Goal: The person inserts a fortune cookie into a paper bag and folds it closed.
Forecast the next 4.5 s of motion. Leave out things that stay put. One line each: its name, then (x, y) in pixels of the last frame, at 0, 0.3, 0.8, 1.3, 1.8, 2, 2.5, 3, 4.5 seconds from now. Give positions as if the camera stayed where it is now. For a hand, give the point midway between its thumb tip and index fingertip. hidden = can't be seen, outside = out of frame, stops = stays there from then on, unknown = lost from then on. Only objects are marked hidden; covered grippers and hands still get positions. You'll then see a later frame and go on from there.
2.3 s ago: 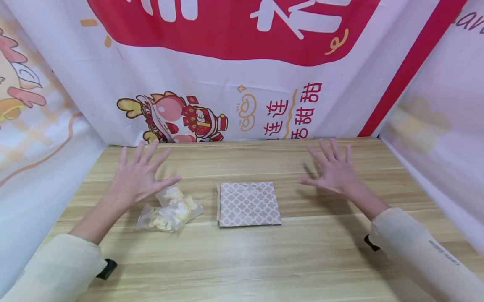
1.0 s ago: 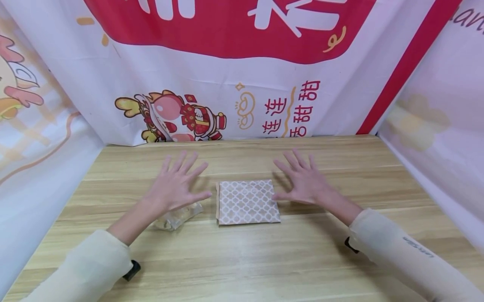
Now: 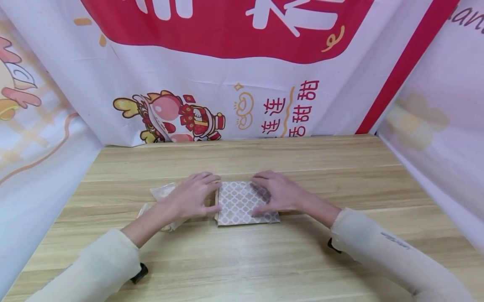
left hand: (219, 196) (216, 200) (214, 202) (216, 202) (216, 199) (217, 198) (216, 197) (216, 193) (218, 206)
right hand: (248, 195) (244, 200) stops

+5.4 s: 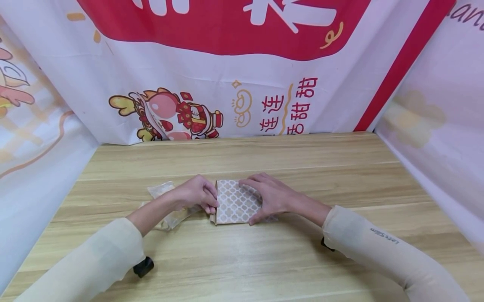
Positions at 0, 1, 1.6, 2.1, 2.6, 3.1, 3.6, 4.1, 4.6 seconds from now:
left hand: (215, 204) (216, 201) (217, 191) stops

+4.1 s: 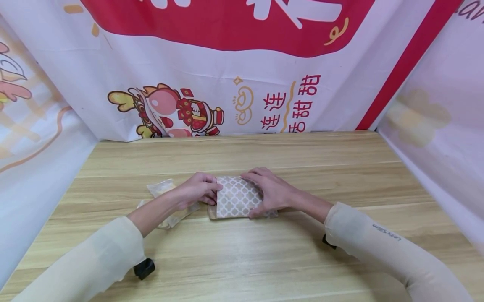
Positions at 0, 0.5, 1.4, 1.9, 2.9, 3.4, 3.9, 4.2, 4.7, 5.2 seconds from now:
left hand: (218, 190) (219, 189) (216, 190) (207, 187) (186, 202) (185, 213) (186, 210) (187, 205) (181, 208) (183, 203)

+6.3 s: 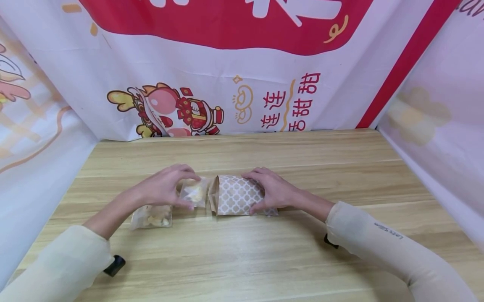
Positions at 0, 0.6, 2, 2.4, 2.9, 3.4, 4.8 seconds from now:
fortune cookie in clear wrapper: (194, 193) (202, 193) (203, 194) (208, 195) (207, 196) (210, 195) (215, 197)
left hand: (195, 193) (202, 193) (205, 195) (210, 197) (204, 196) (205, 193) (213, 196)

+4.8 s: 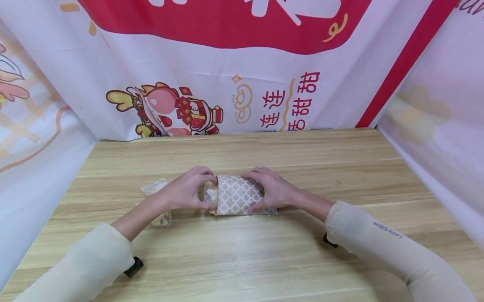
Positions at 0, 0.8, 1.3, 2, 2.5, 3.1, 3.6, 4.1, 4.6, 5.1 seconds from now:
left hand: (212, 196) (211, 196) (210, 195) (213, 193) (213, 192) (213, 192) (213, 193) (210, 191) (194, 187) (181, 188)

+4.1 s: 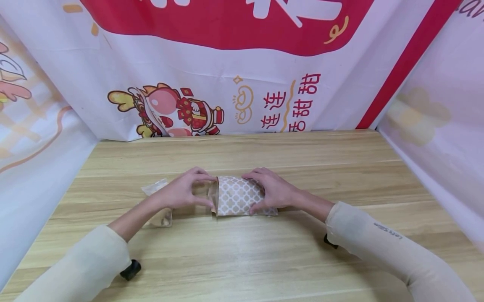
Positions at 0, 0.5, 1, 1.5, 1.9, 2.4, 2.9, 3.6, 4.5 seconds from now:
fortune cookie in clear wrapper: (157, 188) (157, 188) (157, 188) (169, 194) (169, 194) (169, 194) (168, 192) (176, 186) (189, 184)
left hand: (211, 191) (195, 188) (182, 189) (176, 191) (174, 193) (170, 192) (167, 189) (175, 183) (187, 181)

